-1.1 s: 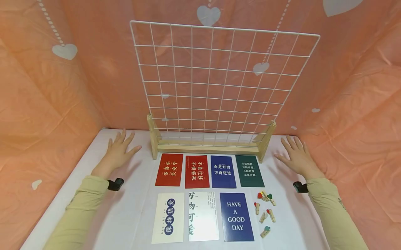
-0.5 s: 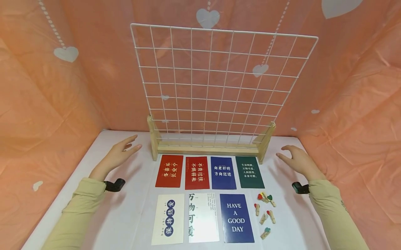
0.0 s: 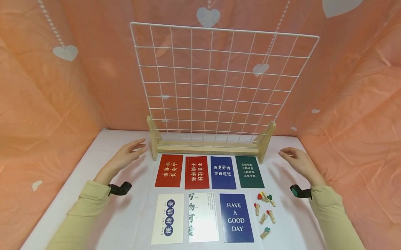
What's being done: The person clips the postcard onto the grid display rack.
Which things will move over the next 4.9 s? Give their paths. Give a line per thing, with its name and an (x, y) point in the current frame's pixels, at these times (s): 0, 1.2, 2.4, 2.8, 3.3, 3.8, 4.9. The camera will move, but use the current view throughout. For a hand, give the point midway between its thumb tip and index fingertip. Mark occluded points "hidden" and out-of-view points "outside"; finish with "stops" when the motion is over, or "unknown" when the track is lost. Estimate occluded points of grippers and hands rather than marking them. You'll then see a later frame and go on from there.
left hand: (143, 144) (150, 153) (151, 159) (151, 161) (155, 163) (158, 162) (162, 161)
right hand: (278, 152) (269, 163) (267, 170) (265, 171) (263, 173) stops

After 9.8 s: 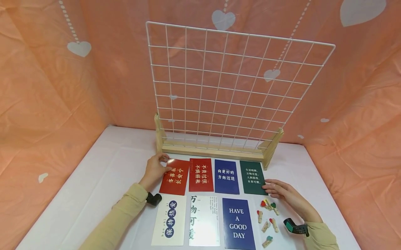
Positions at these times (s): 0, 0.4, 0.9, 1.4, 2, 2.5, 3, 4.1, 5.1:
red postcard with gold characters: (175, 176) (175, 175) (174, 174) (174, 172) (173, 168) (174, 167) (175, 165) stops
left hand: (167, 164) (166, 163) (164, 162) (164, 160) (161, 157) (161, 156) (162, 153) stops
right hand: (266, 183) (266, 183) (267, 183) (270, 186) (270, 193) (272, 195) (272, 199) (271, 205) (271, 199)

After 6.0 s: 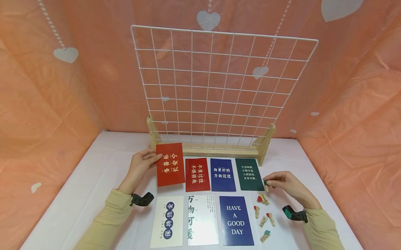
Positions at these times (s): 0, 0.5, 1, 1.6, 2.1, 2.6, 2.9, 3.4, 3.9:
red postcard with gold characters: (170, 165) (169, 165) (170, 165) (170, 164) (170, 158) (171, 150) (173, 144) (174, 133) (174, 123)
wooden clip with dark green heart: (266, 185) (260, 179) (255, 174) (247, 171) (242, 165) (237, 158) (232, 153) (225, 142) (217, 133)
left hand: (156, 154) (155, 154) (156, 154) (155, 153) (157, 148) (157, 140) (157, 134) (158, 123) (159, 114)
right hand: (264, 182) (258, 178) (253, 171) (246, 170) (241, 164) (234, 156) (230, 151) (222, 141) (215, 131)

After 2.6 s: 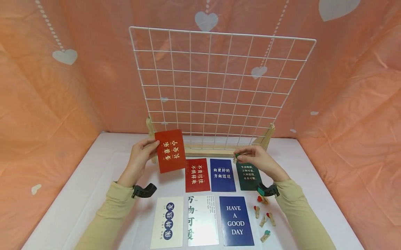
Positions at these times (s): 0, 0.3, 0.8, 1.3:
red postcard with gold characters: (170, 151) (172, 144) (173, 134) (174, 124)
wooden clip with dark green heart: (236, 158) (231, 153) (224, 142) (216, 133)
left hand: (156, 141) (157, 135) (158, 124) (158, 115)
right hand: (234, 156) (230, 151) (222, 141) (214, 131)

